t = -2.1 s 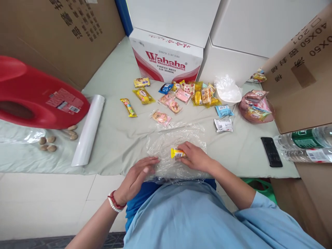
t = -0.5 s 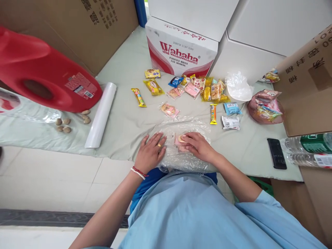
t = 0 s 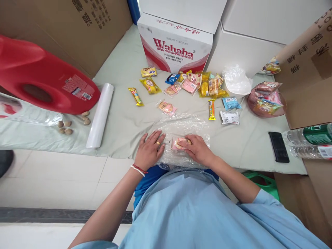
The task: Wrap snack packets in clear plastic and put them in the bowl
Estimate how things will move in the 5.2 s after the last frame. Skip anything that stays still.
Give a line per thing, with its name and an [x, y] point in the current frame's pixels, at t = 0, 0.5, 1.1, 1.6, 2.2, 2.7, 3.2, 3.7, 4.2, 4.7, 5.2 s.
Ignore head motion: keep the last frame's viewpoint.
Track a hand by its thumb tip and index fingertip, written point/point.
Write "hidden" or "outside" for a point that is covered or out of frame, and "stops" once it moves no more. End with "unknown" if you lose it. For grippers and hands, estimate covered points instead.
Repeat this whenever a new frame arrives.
pink cracker packet: [177, 145] [178, 142] [186, 138] [188, 131] [176, 137] [174, 139] [177, 138] stops
pink cracker packet: [181, 142] [181, 139] [188, 136] [191, 130] [178, 135] [175, 137] [178, 137] stops
clear plastic sheet: [184, 142] [184, 142] [184, 142] [184, 142] [184, 142] [184, 142] [184, 142] [184, 142] [180, 133] [180, 131] [180, 134]
left hand: [163, 145]/[166, 135] [163, 145]/[166, 135] [163, 145]/[166, 134] [163, 144]/[166, 135] [163, 144]/[166, 135] [161, 144]/[162, 134] [162, 144]/[163, 134] [151, 163]/[164, 151] [155, 141]/[156, 143] [145, 139]/[150, 132] [180, 142]/[183, 139]
right hand: [186, 149]/[179, 143] [189, 145]/[182, 140] [190, 144]/[191, 139] [189, 139]/[184, 127] [178, 145]/[173, 133] [177, 144]/[170, 136] [180, 142]/[173, 135] [194, 170]/[189, 148] [202, 141]/[201, 142] [199, 123]/[198, 116] [184, 129]/[181, 130]

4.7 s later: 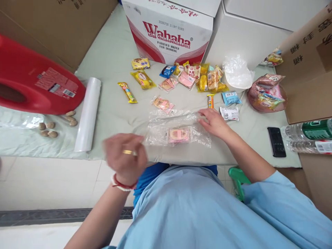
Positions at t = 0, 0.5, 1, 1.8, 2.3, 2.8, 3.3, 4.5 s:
clear plastic sheet: [178, 129] [178, 133] [177, 132] [175, 134] [175, 135] [174, 137] [181, 137] [175, 135]
left hand: [141, 142]/[146, 134] [179, 142]/[182, 138] [170, 142]/[176, 144] [157, 128]/[157, 129] [170, 122]/[163, 124] [159, 141]/[156, 137] [178, 142]/[183, 140] [170, 135]/[169, 137]
right hand: [198, 121]/[197, 113] [183, 128]/[180, 129] [184, 143]/[171, 137] [182, 146]/[171, 144] [181, 147]/[172, 146] [179, 147]/[173, 148] [192, 142]/[184, 143] [178, 131]/[178, 132]

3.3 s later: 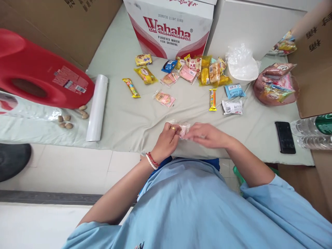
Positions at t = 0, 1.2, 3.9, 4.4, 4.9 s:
pink cracker packet: [181, 131] [173, 130] hidden hidden hidden
pink cracker packet: [182, 129] [174, 129] hidden hidden hidden
clear plastic sheet: [182, 130] [174, 129] hidden hidden hidden
pink bowl of wrapped snacks: [276, 86] [276, 86] [286, 57] [286, 53] [286, 47]
left hand: [177, 134]/[183, 133] [170, 128]/[169, 130] unknown
right hand: [190, 134]/[183, 135] [178, 124]/[178, 125] [276, 79]/[274, 78] unknown

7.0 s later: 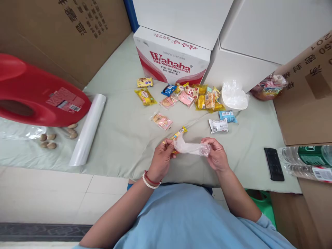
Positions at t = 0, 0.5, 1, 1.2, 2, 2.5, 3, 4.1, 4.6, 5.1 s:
yellow and orange snack bar: [178, 134] [178, 134] [178, 134] [178, 134] [178, 134] [178, 134] [178, 134] [178, 134] [177, 131] [194, 134]
clear plastic sheet: [191, 147] [188, 146] [193, 163] [194, 159] [186, 167] [183, 171] [193, 171] [174, 170] [174, 170] [170, 164]
left hand: [178, 142]/[175, 146] [179, 146]/[180, 148] [179, 149]/[176, 142] [183, 152]/[176, 148] [165, 160]/[163, 163] [152, 158]/[151, 162] [178, 174]/[183, 174] [129, 162]/[134, 159] [162, 165]/[165, 154] [156, 169]/[155, 154]
right hand: [203, 147]/[204, 145] [190, 150]/[191, 146] [201, 144]/[202, 149] [203, 143]/[202, 147] [207, 169]/[209, 153] [204, 156]/[206, 157] [209, 156]/[210, 157] [210, 150]/[207, 147] [183, 134]/[180, 131] [196, 140]/[194, 139]

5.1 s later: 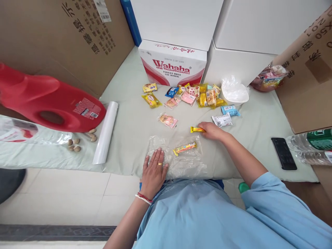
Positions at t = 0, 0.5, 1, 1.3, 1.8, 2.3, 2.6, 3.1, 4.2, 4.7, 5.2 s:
yellow and orange snack bar: [198, 129] [189, 144] [230, 131] [204, 138] [183, 140] [182, 139] [186, 140] [186, 144] stops
yellow and orange snack bar: [185, 148] [183, 149] [236, 131] [211, 139] [182, 143] [180, 142] [184, 145] [182, 152] [186, 152] stops
yellow snack bar with colorful print: hidden hidden hidden hidden hidden hidden hidden hidden [189, 89] [188, 89] [207, 128]
clear plastic sheet: [179, 156] [176, 157] [188, 152] stops
pink snack packet with clear edges: [188, 98] [188, 98] [188, 98] [188, 98] [188, 98] [188, 98] [188, 98] [188, 98] [194, 108] [197, 112] [197, 112]
red and white snack packet: [193, 91] [193, 91] [193, 91] [193, 91] [193, 91] [193, 91] [193, 91] [193, 91] [193, 100] [190, 101] [190, 101]
left hand: [166, 164]/[164, 150] [165, 164]/[164, 150] [178, 143]/[177, 135] [174, 143]/[174, 135] [168, 146]/[166, 135] stops
right hand: [201, 135]/[199, 134] [189, 151]/[183, 143] [227, 138]/[229, 134] [205, 144]/[204, 138] [189, 147]/[187, 141] [185, 144]/[184, 138] [191, 145]/[188, 141] [189, 153]/[187, 149] [197, 113]/[191, 111] [190, 92]/[194, 92] [210, 133]/[215, 131]

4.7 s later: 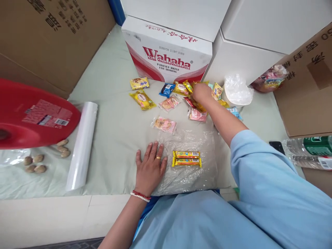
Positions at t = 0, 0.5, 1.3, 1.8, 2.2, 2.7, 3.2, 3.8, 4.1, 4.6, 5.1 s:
yellow and orange snack bar: [187, 163] [187, 163] [187, 163] [187, 163] [187, 163] [187, 163] [190, 160] [190, 160] [190, 161] [191, 160] [191, 157]
yellow snack bar with colorful print: [189, 88] [215, 141] [189, 159] [189, 159] [189, 159] [189, 159] [191, 158] [191, 158] [191, 159] [192, 157] [192, 155]
clear plastic sheet: [187, 160] [187, 160] [187, 160] [187, 165] [186, 159] [185, 151] [186, 149] [189, 148] [188, 152] [189, 148] [191, 153]
left hand: [165, 157]/[164, 144] [166, 157]/[165, 144] [163, 183]/[167, 170] [147, 182]/[167, 169] [156, 169]/[157, 168] [147, 154]/[146, 150] [183, 163]/[188, 154] [183, 163]/[189, 155] [184, 162]/[190, 155] [188, 158]/[190, 151] [159, 152]/[165, 148]
right hand: [191, 92]/[195, 92] [218, 145]/[222, 142] [204, 195]/[202, 180] [212, 183]/[210, 185] [214, 173]/[213, 176] [209, 148]/[208, 150] [208, 144]/[206, 138] [185, 131]/[186, 131] [181, 140]/[177, 140] [176, 131]/[186, 135] [180, 159]/[173, 158]

